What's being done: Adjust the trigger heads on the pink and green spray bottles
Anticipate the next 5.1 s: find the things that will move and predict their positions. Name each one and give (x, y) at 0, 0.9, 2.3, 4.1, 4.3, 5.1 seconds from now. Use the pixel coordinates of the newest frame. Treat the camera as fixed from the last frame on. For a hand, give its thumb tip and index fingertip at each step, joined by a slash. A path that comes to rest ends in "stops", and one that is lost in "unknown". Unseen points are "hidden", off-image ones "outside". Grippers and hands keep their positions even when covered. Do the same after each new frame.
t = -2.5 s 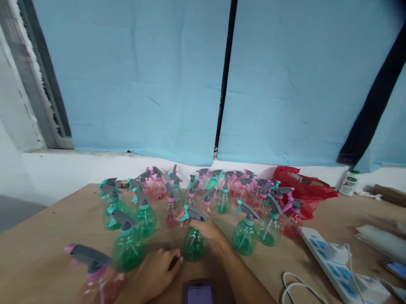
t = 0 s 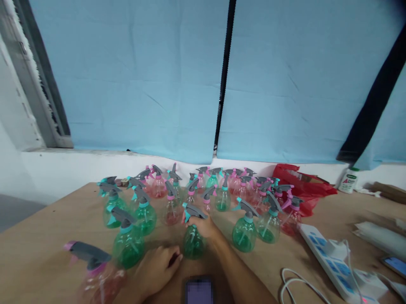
green spray bottle: (193, 236) (211, 221) (222, 219) stops
pink spray bottle: (100, 279) (100, 279) (100, 279) (132, 246) (181, 224) (196, 235)
right hand: (188, 220)/(185, 223) (214, 203)/(211, 198) (222, 195)/(225, 195) (143, 220)/(150, 227) (182, 202)/(186, 207) (190, 222)/(184, 221)

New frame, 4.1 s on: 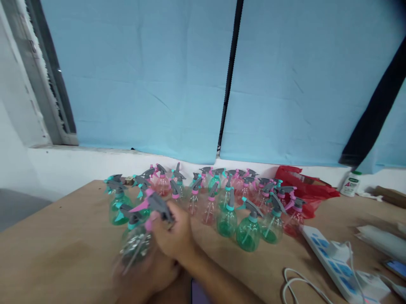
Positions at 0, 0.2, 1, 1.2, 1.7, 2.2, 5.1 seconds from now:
pink spray bottle: (141, 241) (188, 221) (200, 233) (201, 233) (201, 233) (200, 232) (118, 273)
right hand: (153, 216)/(159, 222) (190, 200)/(193, 205) (195, 219)/(190, 219) (198, 221)/(194, 220) (197, 221)/(192, 220) (196, 220)/(191, 218) (133, 217)/(136, 212)

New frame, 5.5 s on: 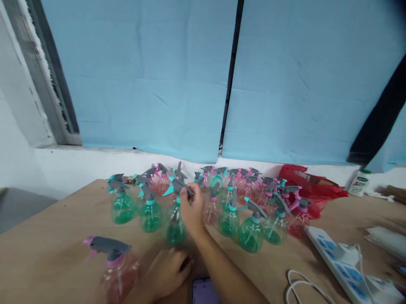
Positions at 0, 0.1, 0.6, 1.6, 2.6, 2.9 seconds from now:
green spray bottle: (177, 219) (185, 220) (199, 228) stops
right hand: (182, 190)/(183, 190) (189, 189)/(191, 191) (190, 210)/(187, 207) (195, 214)/(189, 213) stops

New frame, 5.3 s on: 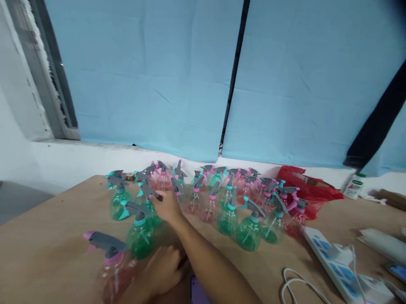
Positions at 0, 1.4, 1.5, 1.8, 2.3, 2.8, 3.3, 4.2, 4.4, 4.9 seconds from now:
green spray bottle: (150, 209) (198, 228) (198, 229) (198, 227) (198, 227) (198, 227) (198, 227) (192, 223) (183, 221) (159, 213)
right hand: (149, 197)/(150, 200) (193, 213)/(185, 213) (193, 212)/(185, 213) (192, 212)/(185, 212) (194, 213)/(185, 210) (195, 213)/(184, 209) (193, 211)/(184, 207) (194, 206)/(192, 203) (183, 201)/(180, 200) (155, 196)/(156, 201)

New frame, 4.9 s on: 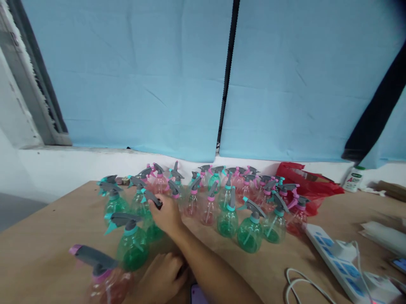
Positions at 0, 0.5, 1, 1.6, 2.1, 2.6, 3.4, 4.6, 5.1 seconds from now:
pink spray bottle: (178, 199) (178, 199) (176, 207) (199, 225) (199, 226) (196, 230) stops
right hand: (150, 202)/(151, 206) (163, 196)/(164, 189) (177, 195)/(175, 192) (201, 204)/(197, 200) (207, 201)/(203, 201) (190, 214)/(191, 207) (193, 220)/(184, 216) stops

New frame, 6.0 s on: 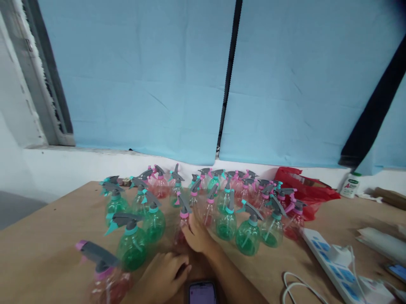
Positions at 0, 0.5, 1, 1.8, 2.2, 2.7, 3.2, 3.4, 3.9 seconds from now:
pink spray bottle: (185, 225) (180, 216) (173, 210) stops
pink spray bottle: (194, 199) (194, 199) (194, 199) (191, 201) (189, 213) (188, 226) (192, 227) (192, 227) (192, 231)
right hand: (183, 223)/(181, 214) (176, 223)/(183, 206) (169, 216)/(178, 202) (186, 204)/(186, 194) (188, 214)/(184, 205) (188, 225)/(184, 216) (190, 211)/(197, 203) (191, 211)/(188, 205) (190, 216)/(180, 214)

